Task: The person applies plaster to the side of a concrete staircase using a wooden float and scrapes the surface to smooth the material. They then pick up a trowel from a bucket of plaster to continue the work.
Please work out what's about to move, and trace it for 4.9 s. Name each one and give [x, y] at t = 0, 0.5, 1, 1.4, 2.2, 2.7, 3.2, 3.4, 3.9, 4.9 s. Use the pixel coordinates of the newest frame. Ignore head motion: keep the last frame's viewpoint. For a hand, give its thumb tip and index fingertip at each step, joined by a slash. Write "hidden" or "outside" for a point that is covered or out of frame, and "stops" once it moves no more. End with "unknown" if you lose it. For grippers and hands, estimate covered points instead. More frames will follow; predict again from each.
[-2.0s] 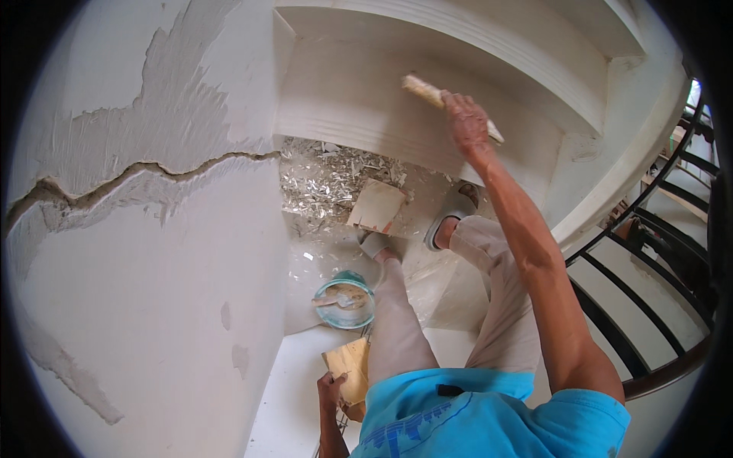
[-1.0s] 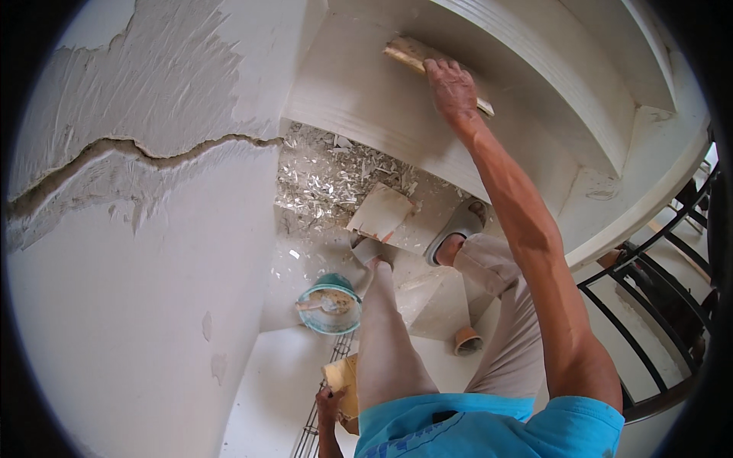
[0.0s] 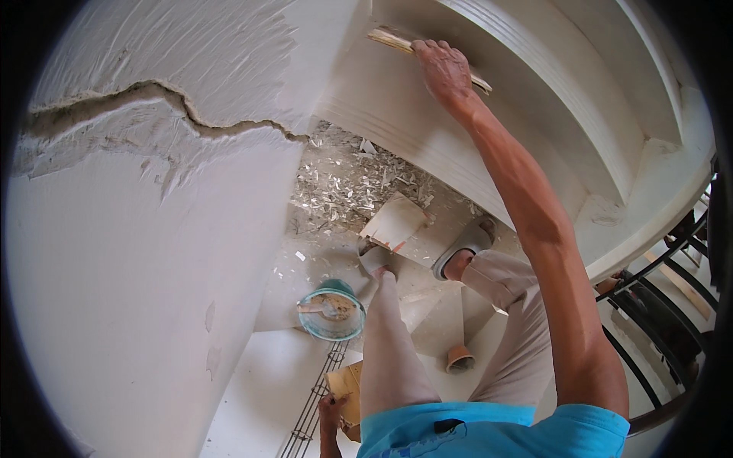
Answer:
square brown plywood board: [429, 58] [422, 62] [450, 74] [482, 85] [410, 152] [391, 206] [592, 174] [577, 251] [542, 308] [681, 363]
yellow plywood scrap with crumpled brown paper: [347, 394] [347, 393] [346, 387] [350, 386] [350, 390] [343, 383] [325, 364] [318, 355] [305, 328] [317, 362]
left hand: [345, 399]/[344, 393] [344, 399]/[343, 394] [345, 396]/[343, 390] [351, 393]/[350, 389] [351, 396]/[350, 391] [343, 390]/[342, 385] [328, 369]/[319, 363] [321, 360]/[312, 352] [306, 333]/[299, 324] [304, 365]/[301, 357]
right hand: [426, 55]/[421, 51] [417, 62]/[416, 57] [447, 72]/[445, 68] [477, 85]/[471, 77] [410, 142]/[401, 134] [388, 211]/[382, 203] [595, 215]/[599, 194] [573, 271]/[578, 264] [546, 318]/[551, 315] unknown

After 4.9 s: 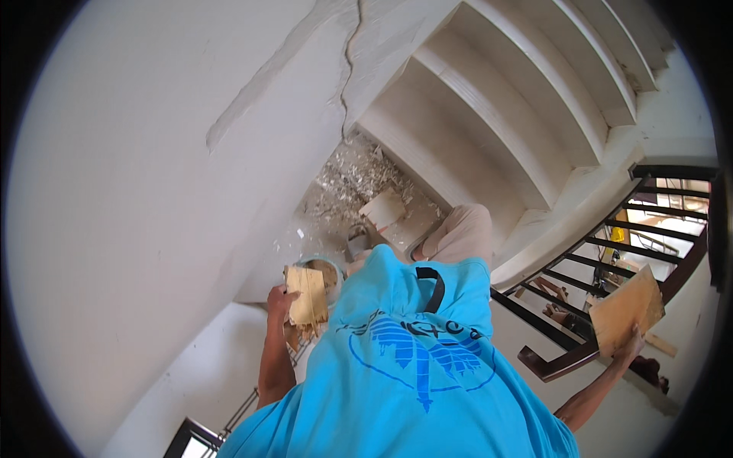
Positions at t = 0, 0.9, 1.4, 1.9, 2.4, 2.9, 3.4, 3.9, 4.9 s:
square brown plywood board: [626, 311] [631, 308] [632, 310] [631, 316] [626, 323] [622, 326] [625, 328] [630, 312] [456, 243]
yellow plywood scrap with crumpled brown paper: [306, 300] [304, 314] [300, 298] [317, 263] [352, 218] [366, 222] [402, 206] [400, 221] [400, 221]
left hand: [298, 295]/[295, 291] [295, 310]/[292, 305] [292, 296]/[288, 289] [311, 257]/[309, 249] [344, 208]/[341, 208] [361, 212]/[359, 212] [371, 228]/[366, 228] [321, 277]/[321, 277] [313, 310]/[309, 310]
right hand: [637, 323]/[637, 319] [640, 316]/[641, 316] [639, 318]/[641, 320] [637, 328]/[641, 326] [637, 335]/[640, 336] [636, 336]/[638, 336] [637, 336]/[641, 339] [635, 322]/[640, 326] [470, 246]/[471, 239]

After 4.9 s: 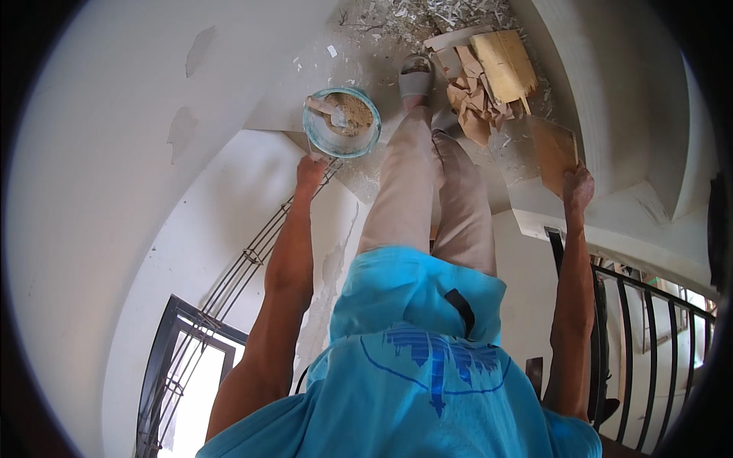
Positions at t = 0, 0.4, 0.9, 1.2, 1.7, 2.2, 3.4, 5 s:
square brown plywood board: [554, 155] [559, 154] [553, 154] [550, 175] [540, 189] [532, 209] [519, 75] [519, 80]
teal bucket of plaster: [341, 121] [341, 121] [341, 120] [340, 113] [463, 73] [654, 111] [632, 78] [632, 78]
trowel with wooden handle: [329, 111] [329, 111] [329, 111] [332, 100] [463, 40] [654, 93] [633, 74] [633, 74]
left hand: [325, 161]/[321, 159] [337, 170]/[329, 173] [315, 152]/[319, 154] [309, 128]/[313, 132] [471, 134]/[435, 73] unknown
right hand: [571, 174]/[575, 164] [571, 165]/[577, 159] [567, 170]/[566, 162] [565, 191]/[565, 183] [551, 211]/[553, 204] [534, 235]/[540, 225] [528, 90]/[539, 71] [653, 146]/[676, 147]

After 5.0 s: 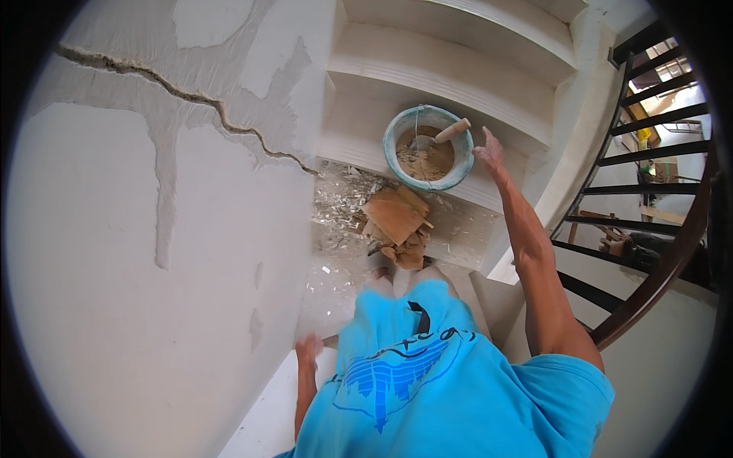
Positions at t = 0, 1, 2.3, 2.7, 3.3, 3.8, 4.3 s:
trowel with wooden handle: [439, 137] [435, 159] [439, 162] [440, 162] [438, 170] [435, 173] [444, 175]
left hand: [313, 334]/[316, 336] [324, 367]/[326, 364] [321, 364]/[323, 361] [322, 362]/[324, 357] [325, 359]/[326, 355] stops
right hand: [474, 150]/[484, 126] [459, 168]/[454, 158] [455, 177]/[451, 165] [454, 177]/[451, 165] [458, 183]/[451, 175] [459, 185]/[449, 179] [474, 189]/[460, 180]

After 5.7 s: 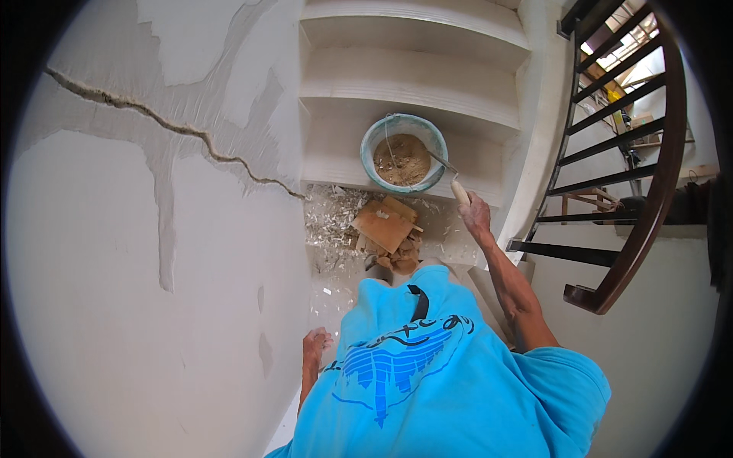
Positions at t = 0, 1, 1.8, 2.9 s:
trowel with wooden handle: [452, 179] [666, 200] [699, 224] [702, 220]
left hand: [322, 334]/[325, 329] [315, 302]/[319, 300] [327, 281]/[330, 281] [357, 211]/[360, 214]
right hand: [462, 205]/[464, 190] [620, 209]/[618, 208] [678, 206]/[674, 202] [680, 202]/[675, 197]

